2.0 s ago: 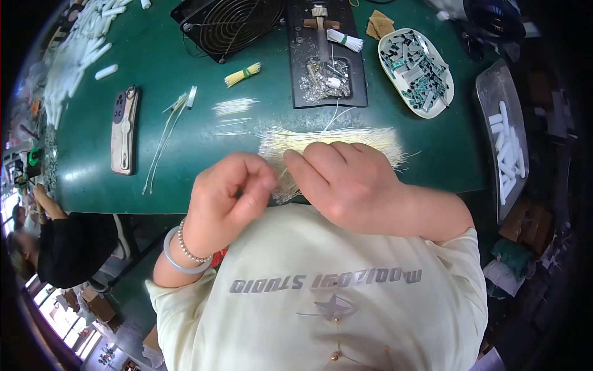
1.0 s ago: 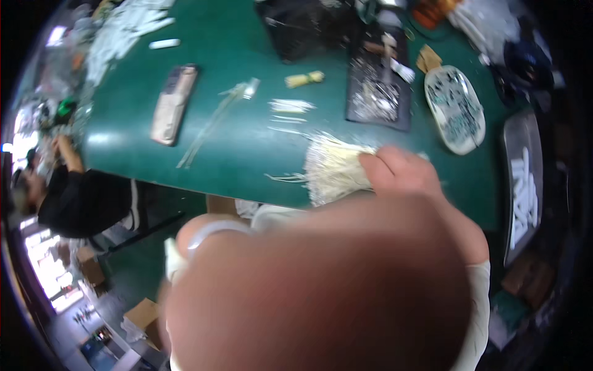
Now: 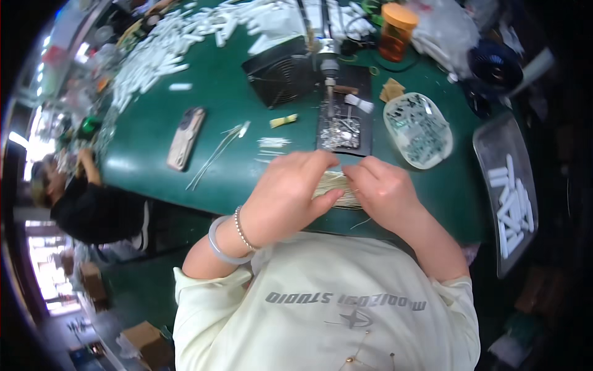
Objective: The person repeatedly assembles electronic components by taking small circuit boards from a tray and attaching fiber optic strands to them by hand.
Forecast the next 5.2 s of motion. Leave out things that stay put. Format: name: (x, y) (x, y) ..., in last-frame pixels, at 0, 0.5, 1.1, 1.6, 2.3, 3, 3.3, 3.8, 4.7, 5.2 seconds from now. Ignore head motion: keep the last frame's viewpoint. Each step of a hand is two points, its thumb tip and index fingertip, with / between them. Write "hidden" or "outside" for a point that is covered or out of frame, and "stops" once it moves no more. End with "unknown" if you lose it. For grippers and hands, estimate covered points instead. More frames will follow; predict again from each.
small green circuit board: hidden (349, 174) (335, 177) (327, 179) (331, 174) (331, 173) (332, 171) (334, 155) (336, 131) (340, 133)
long cream wire strand: hidden (319, 167) (321, 172) (305, 176) (308, 168) (305, 170) (308, 167) (308, 166) (315, 138) (316, 136)
thin solder wire: hidden (368, 185) (350, 180) (337, 184) (347, 179) (345, 180) (351, 176) (346, 174) (344, 141) (345, 140)
left hand: (337, 185)/(337, 163) (306, 176)/(303, 176) (304, 181)/(302, 180) (320, 179)/(318, 169) (323, 173)/(323, 165) (326, 173)/(324, 169) (325, 170)/(324, 166) (325, 167)/(323, 160) (330, 140)/(325, 136) (330, 137)/(327, 133)
right hand: (358, 183)/(350, 175) (362, 172)/(357, 151) (346, 174)/(334, 148) (336, 182)/(335, 173) (340, 172)/(340, 164) (340, 172)/(341, 167) (343, 168)/(343, 163) (343, 159)/(343, 151) (348, 148)/(349, 142) (350, 148)/(353, 142)

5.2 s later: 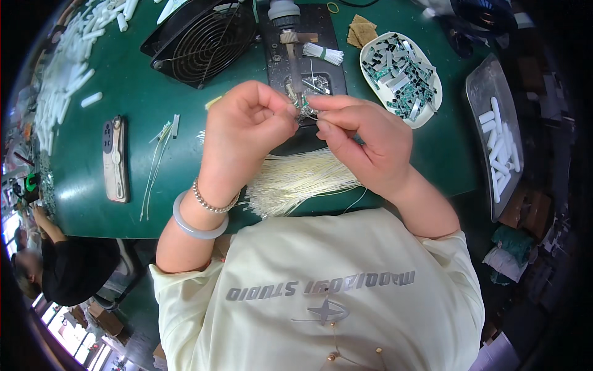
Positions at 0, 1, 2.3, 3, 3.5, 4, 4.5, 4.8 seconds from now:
small green circuit board: (304, 109) (301, 110) (304, 107) (306, 127) (308, 146) (295, 152) stops
long cream wire strand: (269, 119) (267, 125) (269, 127) (277, 142) (276, 161) (236, 187) stops
thin solder wire: (314, 118) (320, 120) (316, 115) (340, 150) (331, 161) (327, 165) stops
left hand: (289, 116)/(285, 110) (290, 121)/(283, 115) (292, 123)/(283, 117) (293, 138)/(285, 132) (294, 158)/(287, 147) (214, 134)/(212, 130) (213, 158)/(209, 156) (216, 162)/(212, 159)
right hand: (324, 126)/(327, 119) (328, 128)/(329, 121) (322, 123)/(325, 113) (328, 144)/(327, 121) (322, 154)/(314, 140) (318, 160)/(311, 147) (316, 162)/(307, 149) (316, 164)/(307, 151)

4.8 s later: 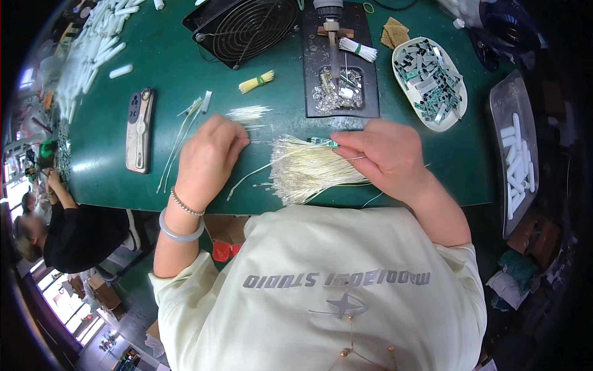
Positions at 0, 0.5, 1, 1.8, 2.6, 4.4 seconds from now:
small green circuit board: (322, 142) (324, 140) (335, 135) (337, 106) (334, 100) (334, 111)
short white wire: (257, 142) (250, 141) (303, 140) (303, 118) (302, 113) (304, 117)
thin solder wire: (352, 158) (353, 152) (354, 145) (348, 110) stops
left hand: (243, 142)/(240, 139) (233, 129)/(229, 123) (321, 138)/(322, 132) (324, 116)/(319, 109) (325, 110)/(318, 102) (322, 119)/(316, 113)
right hand: (343, 153)/(337, 139) (341, 149)/(336, 134) (345, 143)/(338, 127) (352, 119)/(353, 111) stops

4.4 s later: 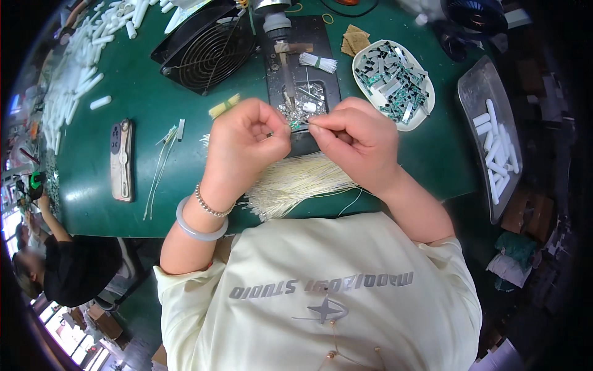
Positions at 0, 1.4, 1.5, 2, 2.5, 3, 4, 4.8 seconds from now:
small green circuit board: (296, 125) (171, 151) (171, 149) (172, 138) stops
thin solder wire: (309, 123) (384, 85) (384, 85) (383, 89) (382, 90) (391, 87) (385, 89) (379, 105)
left hand: (287, 135)/(281, 129) (184, 144)/(176, 137) (213, 159)/(205, 155) (221, 151)/(216, 149) (220, 148)/(217, 145) (216, 144)/(211, 141) (223, 147)/(219, 145) (220, 147)/(215, 143)
right hand: (315, 131)/(314, 122) (374, 96)/(378, 90) (375, 98)/(379, 93) (375, 95)/(380, 88) (377, 90)/(380, 86) (385, 83)/(387, 77) (378, 86)/(379, 80) (367, 102)/(368, 96)

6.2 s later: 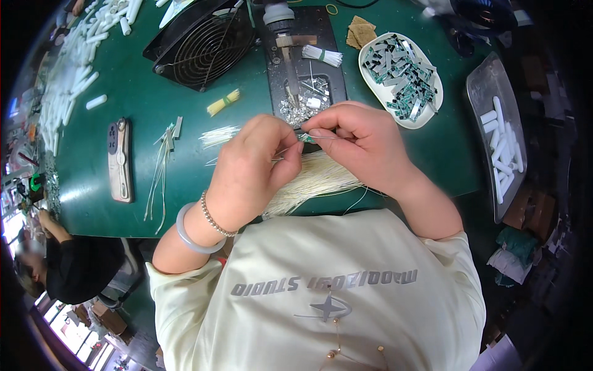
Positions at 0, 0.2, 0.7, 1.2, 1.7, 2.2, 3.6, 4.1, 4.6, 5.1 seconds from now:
small green circuit board: (306, 138) (306, 135) (303, 119) (306, 112) (307, 108) (306, 108) (340, 131) (324, 165) (297, 196) (295, 209)
short white wire: (284, 150) (283, 150) (276, 134) (275, 129) (273, 127) (274, 127) (322, 141) (304, 170) (297, 195) (289, 219)
thin solder wire: (326, 137) (326, 135) (318, 123) (313, 121) (310, 116) (308, 114) (368, 138) (354, 157) (321, 186) (317, 196)
left hand: (292, 151)/(287, 142) (293, 152)/(286, 143) (290, 134)/(279, 129) (294, 126)/(281, 123) (288, 123)/(279, 119) (288, 122)/(279, 118) (280, 184)/(280, 177) (274, 172)/(275, 164) (268, 168)/(272, 158) (277, 191)/(276, 171)
right hand: (317, 137)/(309, 125) (315, 135)/(309, 123) (330, 130)/(328, 124) (320, 126)/(323, 118) (319, 122)/(321, 114) (317, 120)/(318, 112) (362, 146)/(364, 139) (351, 163)/(352, 155) (323, 191)/(321, 185) (321, 201)/(324, 197)

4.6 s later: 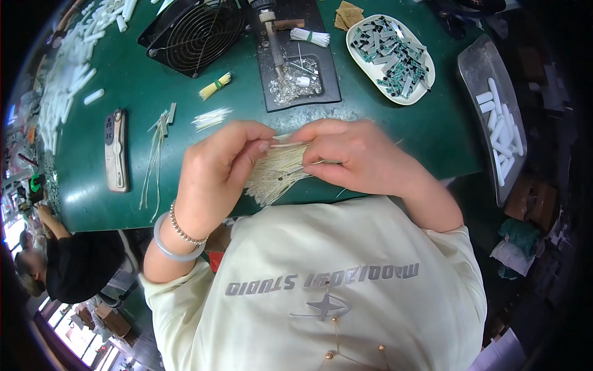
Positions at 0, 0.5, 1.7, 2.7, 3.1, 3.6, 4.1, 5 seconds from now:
small green circuit board: (289, 174) (287, 187) (302, 141) (293, 106) (290, 91) stops
short white wire: (289, 173) (281, 199) (292, 160) hidden hidden hidden hidden hidden
long cream wire strand: (282, 138) hidden (264, 141) (263, 125) (262, 107) (258, 98) stops
thin solder wire: (313, 164) (309, 173) (321, 133) (312, 113) (299, 100) (300, 94) stops
left hand: (258, 145)/(262, 135) (267, 168)/(266, 147) (288, 141)/(285, 131) (285, 118)/(278, 115) (280, 109)/(275, 102) (279, 99)/(272, 93) (276, 95)/(270, 92) (274, 101)/(269, 96)
right hand: (316, 169)/(313, 162) (313, 179)/(317, 173) (309, 130)/(306, 122) (306, 111)/(301, 98) (309, 110)/(309, 100) (311, 102)/(312, 95) (310, 100)/(309, 96) (312, 105)/(311, 96)

